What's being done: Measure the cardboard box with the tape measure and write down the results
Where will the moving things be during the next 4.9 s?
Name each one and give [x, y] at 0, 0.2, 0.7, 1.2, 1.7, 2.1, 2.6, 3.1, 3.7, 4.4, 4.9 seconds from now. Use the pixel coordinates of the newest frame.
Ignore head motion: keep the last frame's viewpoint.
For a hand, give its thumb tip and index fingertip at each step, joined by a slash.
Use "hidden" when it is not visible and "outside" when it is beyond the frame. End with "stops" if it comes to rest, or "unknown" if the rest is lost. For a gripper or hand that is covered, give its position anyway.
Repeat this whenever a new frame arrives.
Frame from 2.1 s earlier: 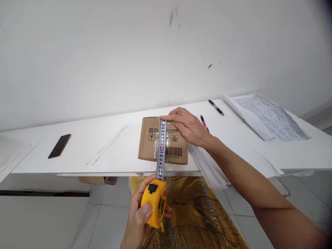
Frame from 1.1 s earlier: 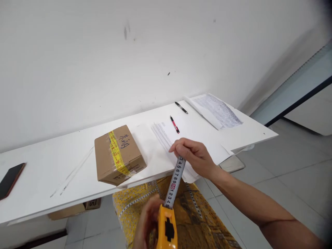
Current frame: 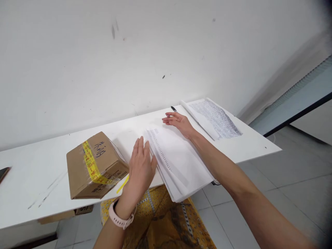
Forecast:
yellow tape measure: [135, 166] [136, 158] stops
red and black pen: [170, 117] [176, 122] [168, 122] [168, 124] [167, 125] [167, 125] [167, 125] [167, 125] [168, 124] [168, 124] [167, 130]
left hand: [153, 154]/[150, 142] [170, 152]/[162, 139] [173, 159]/[161, 140] [172, 160]/[162, 139] [173, 160]/[162, 140] [172, 160]/[162, 139] [172, 160]/[162, 139] [172, 160]/[162, 139] [172, 160]/[162, 139] [172, 160]/[162, 140] [156, 154]/[152, 143]
right hand: [167, 120]/[166, 115] [168, 116]/[167, 122] [154, 125]/[158, 128] [158, 128]/[163, 130] [158, 129]/[163, 131] [159, 130]/[163, 131] [159, 130]/[163, 130] [160, 130]/[163, 130] [160, 129]/[164, 130] [160, 129]/[164, 129] [166, 127]/[160, 126]

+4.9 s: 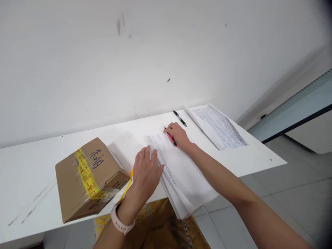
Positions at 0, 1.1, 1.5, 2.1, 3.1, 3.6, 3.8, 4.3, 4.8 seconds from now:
yellow tape measure: [132, 174] outside outside outside outside [22, 191] [51, 184] [53, 189] outside
red and black pen: [171, 137] [160, 148] stops
left hand: [160, 164]/[156, 151] outside/[98, 248] unknown
right hand: [169, 133]/[163, 132] outside [62, 146]/[79, 144] [72, 162]/[83, 162] [101, 134]/[115, 139] [114, 188]/[129, 189] [107, 185]/[121, 186] [107, 183]/[117, 184] outside

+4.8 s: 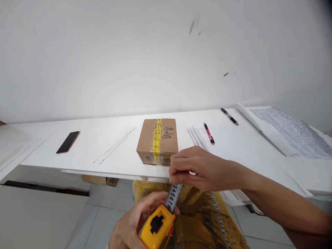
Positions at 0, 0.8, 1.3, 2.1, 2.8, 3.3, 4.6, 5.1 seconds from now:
cardboard box with yellow tape: [158, 141] [156, 136] [156, 131] [156, 125] [156, 124] [156, 126] [157, 137] [157, 137]
yellow tape measure: [158, 228] [128, 168] [154, 145] [152, 131] [156, 161] [157, 163] [213, 214] [219, 158]
left hand: outside/[169, 197] [124, 173]/[130, 154] [152, 141]/[156, 133] [150, 123]/[158, 123] [160, 165]/[158, 148] [161, 169]/[159, 150] outside/[199, 179] [230, 170]/[220, 133]
right hand: [171, 180]/[170, 182] [164, 139]/[161, 124] [166, 123]/[155, 111] [164, 114]/[154, 105] [165, 111]/[154, 107] [165, 113]/[154, 109] [233, 167]/[231, 158] [216, 121]/[219, 122]

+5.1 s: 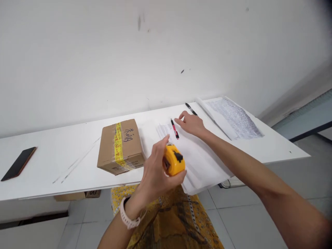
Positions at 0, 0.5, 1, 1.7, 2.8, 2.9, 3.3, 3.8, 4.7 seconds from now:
yellow tape measure: [173, 160] [182, 150] [182, 155] stops
red and black pen: [175, 129] [178, 111] [186, 117] [182, 116] [180, 115] [180, 115] [180, 114] [180, 114] [179, 111]
left hand: [181, 170]/[169, 137] [190, 155]/[185, 142] [192, 149]/[183, 137] stops
right hand: [176, 121]/[179, 121] [180, 117]/[177, 112] [174, 117]/[176, 123] [173, 123]/[178, 124] stops

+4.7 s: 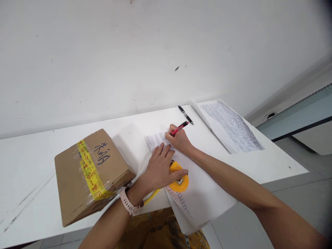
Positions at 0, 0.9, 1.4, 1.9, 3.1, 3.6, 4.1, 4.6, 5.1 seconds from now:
yellow tape measure: [178, 178] [174, 211] outside outside outside [21, 215] [22, 219] [23, 235] outside
red and black pen: [177, 129] [176, 148] stops
left hand: [189, 172]/[176, 153] [185, 237]/[161, 186] unknown
right hand: [167, 134]/[173, 135] [170, 194]/[167, 196] [29, 169]/[79, 155] [46, 165]/[83, 156] [113, 168]/[136, 167] [103, 172]/[120, 166] [106, 174]/[126, 169] [105, 177]/[121, 170] [66, 239]/[98, 221]

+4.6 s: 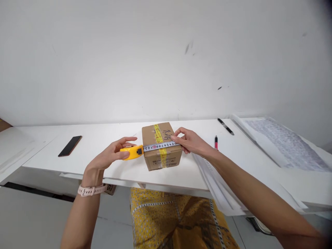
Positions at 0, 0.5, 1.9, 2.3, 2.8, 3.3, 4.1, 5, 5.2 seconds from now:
cardboard box with yellow tape: [161, 146] [161, 146] [154, 132] [154, 129] [153, 128] [153, 128] [154, 130] stops
yellow tape measure: [132, 151] [163, 217] [157, 156] [159, 159] [159, 156] [159, 156] [155, 166] [220, 160] [223, 135]
left hand: [131, 152]/[137, 139] [156, 230]/[164, 187] [156, 155]/[158, 145] [160, 160]/[157, 147] [161, 160]/[156, 146] [161, 159]/[157, 146] [154, 173]/[152, 153] [218, 174]/[211, 136] [229, 151]/[211, 111]
right hand: [170, 137]/[176, 140] [174, 136]/[176, 145] [160, 117]/[149, 115] [160, 115]/[148, 114] [159, 113]/[148, 113] [156, 111]/[148, 114] [159, 117]/[150, 113] [238, 135]/[236, 142] [239, 124]/[236, 129]

